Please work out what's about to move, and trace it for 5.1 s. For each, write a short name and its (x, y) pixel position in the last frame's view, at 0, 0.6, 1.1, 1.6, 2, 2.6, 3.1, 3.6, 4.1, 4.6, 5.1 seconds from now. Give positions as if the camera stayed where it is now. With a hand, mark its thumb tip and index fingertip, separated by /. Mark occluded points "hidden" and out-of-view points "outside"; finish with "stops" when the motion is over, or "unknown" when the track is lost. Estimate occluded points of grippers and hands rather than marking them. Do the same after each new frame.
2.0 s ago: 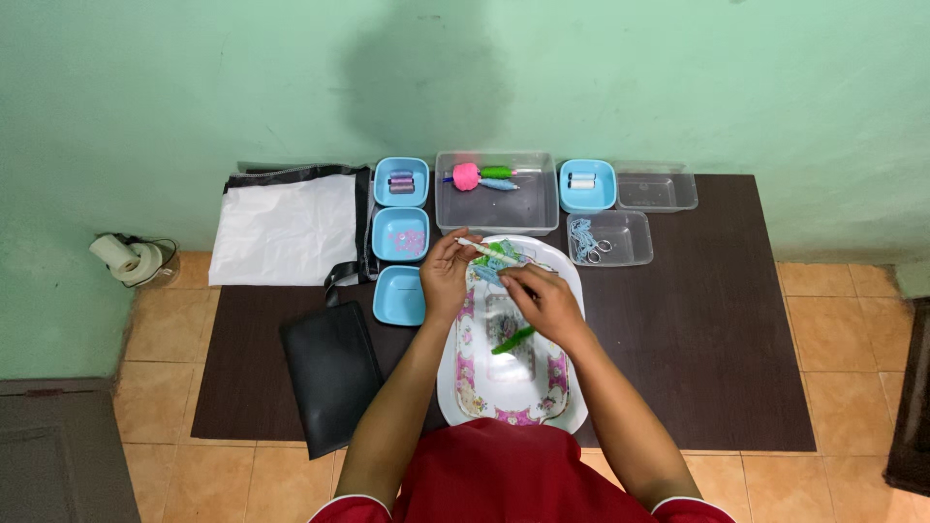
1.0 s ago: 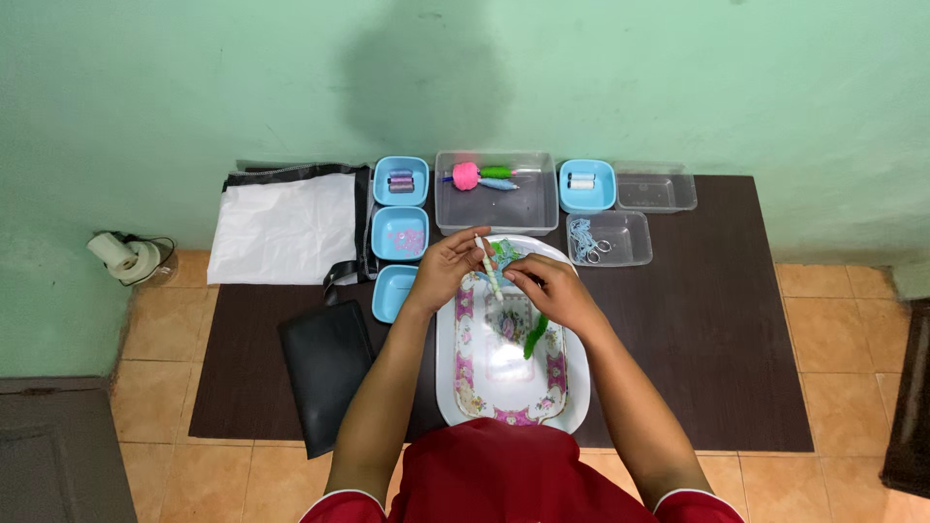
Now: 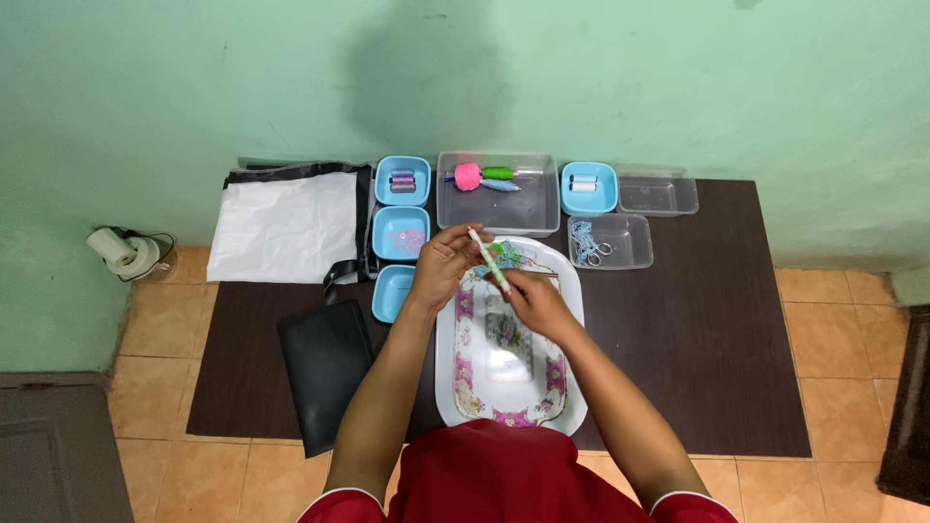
white pen wrapped in green yarn: (490, 261) (493, 275) (493, 250) (502, 275) (505, 253) (509, 272) (502, 254) (514, 272) (505, 257) (511, 272) (509, 249)
small green yarn skein: (517, 334) (525, 326) (515, 311) (506, 297) (488, 306) (500, 297) (489, 299) (502, 304) (500, 301) (498, 298) (504, 294)
left hand: (474, 244)/(481, 226) (490, 260)/(498, 239) (481, 241)/(483, 224) (486, 257)/(497, 241) (488, 244)/(490, 225) (488, 255)/(500, 239) (496, 258)/(504, 239) (489, 256)/(498, 245) (493, 251)/(497, 240) (494, 260)/(501, 246) (492, 247)/(493, 237)
right hand: (498, 283)/(492, 276) (505, 270)/(505, 266) (483, 295)/(479, 289) (515, 257)/(512, 258) (483, 287)/(484, 290) (512, 254)/(508, 258) (491, 281)/(494, 275) (507, 261)/(502, 266) (486, 288)/(491, 285) (510, 250)/(508, 259) (484, 283)/(488, 283)

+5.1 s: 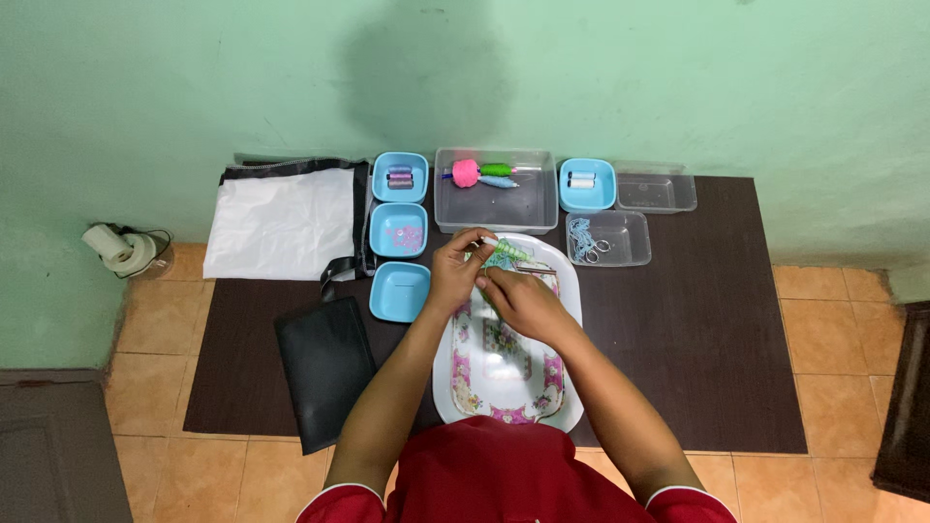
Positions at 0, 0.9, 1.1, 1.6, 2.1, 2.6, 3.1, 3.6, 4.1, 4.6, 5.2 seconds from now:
white pen wrapped in green yarn: (509, 250) (530, 268) (526, 247) (524, 262) (521, 277) (513, 289) (492, 290) (521, 275) (510, 239) (512, 266) (494, 237)
small green yarn skein: (504, 295) (514, 288) (515, 289) (516, 291) (513, 283) (512, 270) (508, 318) (518, 319) (520, 318) (521, 316) (504, 316)
left hand: (492, 248)/(493, 238) (500, 259)/(504, 248) (498, 248)/(497, 236) (496, 254)/(500, 243) (499, 268)/(503, 257) (497, 278)/(503, 269) (482, 279)/(489, 268) (485, 270)/(491, 259) (484, 250)/(482, 240) (482, 260)/(484, 249) (469, 246)/(468, 235)
right hand: (484, 284)/(488, 284) (513, 251)/(507, 258) (503, 262)/(497, 265) (499, 262)/(503, 252) (527, 243)/(525, 251) (522, 250)/(516, 257) (519, 255)/(522, 268) (512, 249)/(508, 257) (485, 284)/(484, 274) (526, 244)/(523, 238) (487, 280)/(485, 269)

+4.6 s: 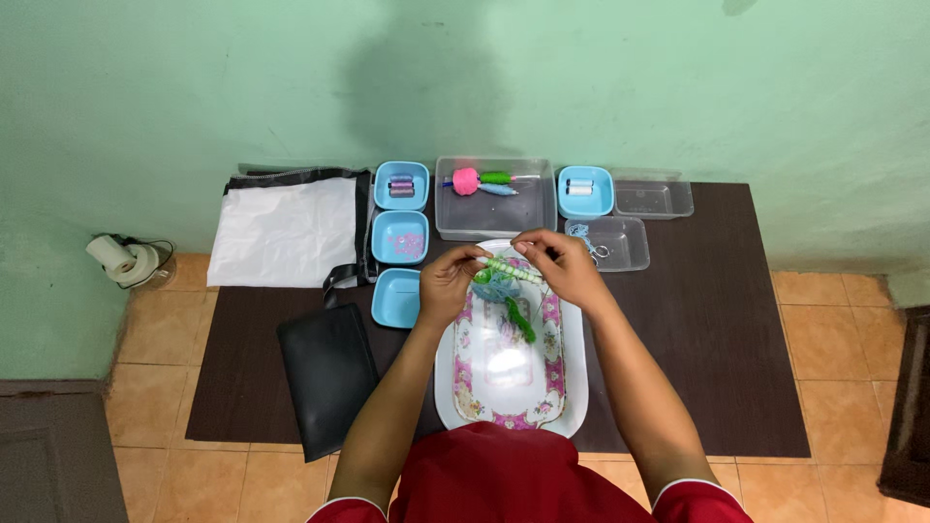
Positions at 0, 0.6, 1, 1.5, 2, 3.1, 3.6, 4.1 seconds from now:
white pen wrapped in green yarn: (510, 270) (492, 241) (499, 264) (485, 248) (492, 246) (484, 247) (490, 254) (480, 249)
small green yarn skein: (520, 320) (503, 319) (507, 321) (506, 307) (484, 294) hidden (508, 306) (504, 301)
left hand: (480, 264)/(482, 253) (468, 251)/(466, 239) (467, 257)/(467, 248) (460, 248)/(460, 237) (464, 251)/(460, 241) (458, 248)/(456, 238) stops
right hand: (524, 248)/(521, 242) (486, 283)/(483, 273) (509, 254)/(504, 244) (493, 274)/(490, 262) (482, 279)/(477, 272) (487, 278)/(482, 269) (498, 258)/(490, 254) (509, 250)/(504, 245)

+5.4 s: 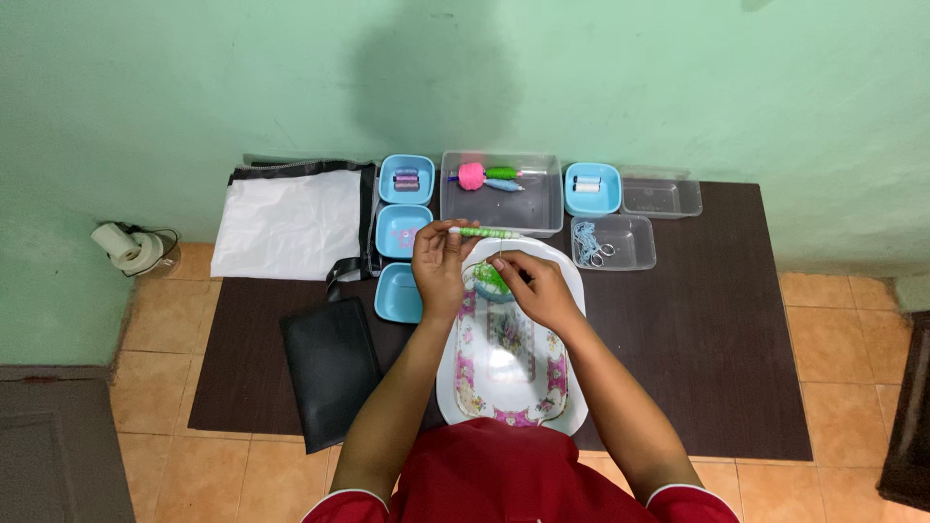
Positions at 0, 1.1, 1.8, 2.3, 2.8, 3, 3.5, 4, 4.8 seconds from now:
white pen wrapped in green yarn: (485, 232) (490, 245) (494, 249) (499, 274) (496, 250) (489, 249) (495, 266) (487, 257) (495, 252)
small green yarn skein: hidden (526, 310) (522, 306) (520, 303) (499, 314) (491, 318) (508, 330) (527, 342) (513, 328)
tangle of green and blue yarn: (491, 279) (491, 279) (491, 279) (491, 279) (491, 279) (491, 279) (498, 292) (505, 331) (505, 331)
left hand: (456, 235)/(452, 224) (464, 242)/(464, 233) (467, 236)/(470, 224) (491, 250)/(502, 233) (473, 237)/(474, 222) (474, 236)/(474, 219) (472, 242)/(481, 228) (479, 244)/(485, 225) (484, 242)/(486, 222)
right hand: (500, 263)/(495, 259) (514, 255)/(504, 263) (500, 288)/(493, 281) (514, 276)/(511, 270) (491, 287)/(485, 282) (494, 292)/(491, 282) (503, 277)/(497, 277) (498, 287)/(495, 279) (503, 282)/(500, 273)

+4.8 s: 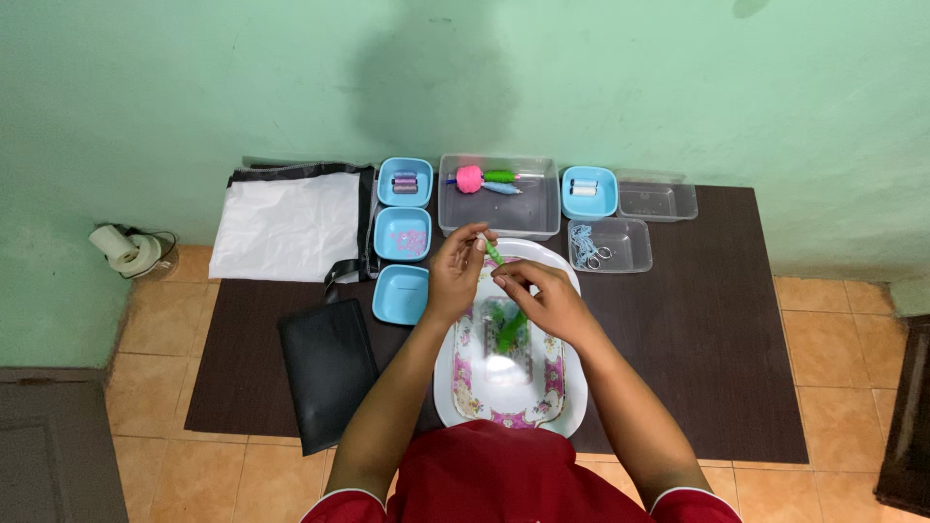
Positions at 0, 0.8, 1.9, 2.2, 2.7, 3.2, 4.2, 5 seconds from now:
white pen wrapped in green yarn: (494, 254) (516, 254) (516, 257) (501, 286) (521, 262) (495, 264) (493, 229) (478, 263)
small green yarn skein: (511, 330) (491, 309) hidden hidden hidden (521, 286) (522, 306) (529, 282)
left hand: (483, 244)/(485, 225) (493, 246)/(498, 231) (497, 251)/(500, 238) (505, 261)/(514, 244) (487, 249)/(494, 237) (484, 247)/(490, 230) (467, 231)/(464, 221) (467, 235)/(476, 221)
right hand: (501, 284)/(499, 275) (491, 291)/(490, 282) (496, 284)/(495, 275) (519, 265)/(519, 258) (506, 275)/(502, 270) (528, 261)/(526, 254) (516, 277)/(514, 278) (527, 271)/(525, 271)

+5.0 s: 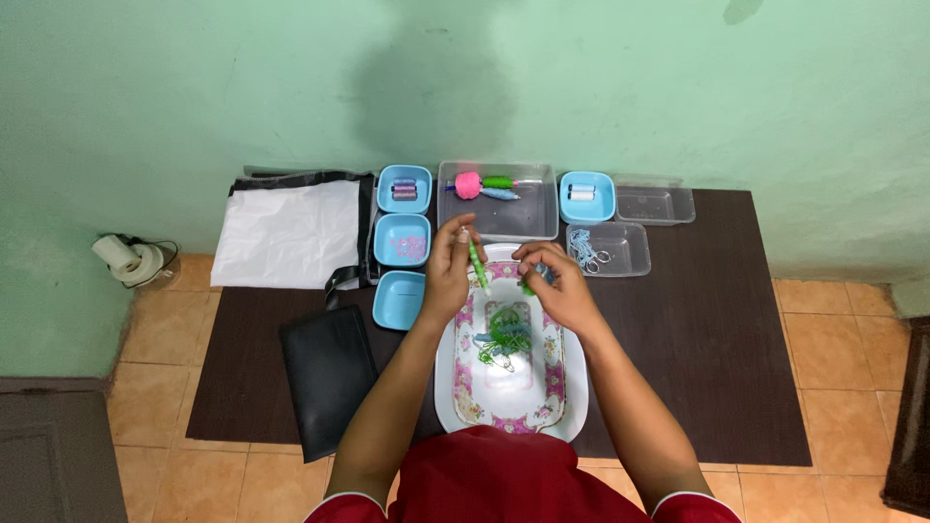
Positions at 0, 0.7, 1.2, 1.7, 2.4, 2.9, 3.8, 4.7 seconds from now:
white pen wrapped in green yarn: (477, 263) (476, 262) (475, 268) (475, 273) (502, 261) (484, 248) (472, 265) (488, 282)
small green yarn skein: (527, 282) (502, 271) (511, 277) (508, 279) (480, 290) (479, 287) (471, 299) (478, 313)
tangle of green and blue yarn: (504, 336) (504, 336) (504, 336) (504, 336) (504, 336) (504, 336) (502, 323) (534, 262)
light blue yarn bunch: (542, 269) (528, 271) (538, 293) (567, 269) (581, 255) (550, 263) (504, 288) (504, 288)
left hand: (465, 236)/(474, 222) (497, 256)/(496, 249) (503, 281)/(504, 256) (487, 278)/(495, 269) (487, 264)/(490, 255) (486, 258)/(487, 243) (481, 270)/(476, 257) (498, 287)/(493, 271)
right hand: (525, 270)/(523, 271) (512, 278)/(511, 264) (536, 264)/(528, 272) (588, 246)/(572, 266) (568, 258)/(586, 262) (529, 274)/(544, 267) (512, 330)/(507, 311) (506, 282)/(499, 262)

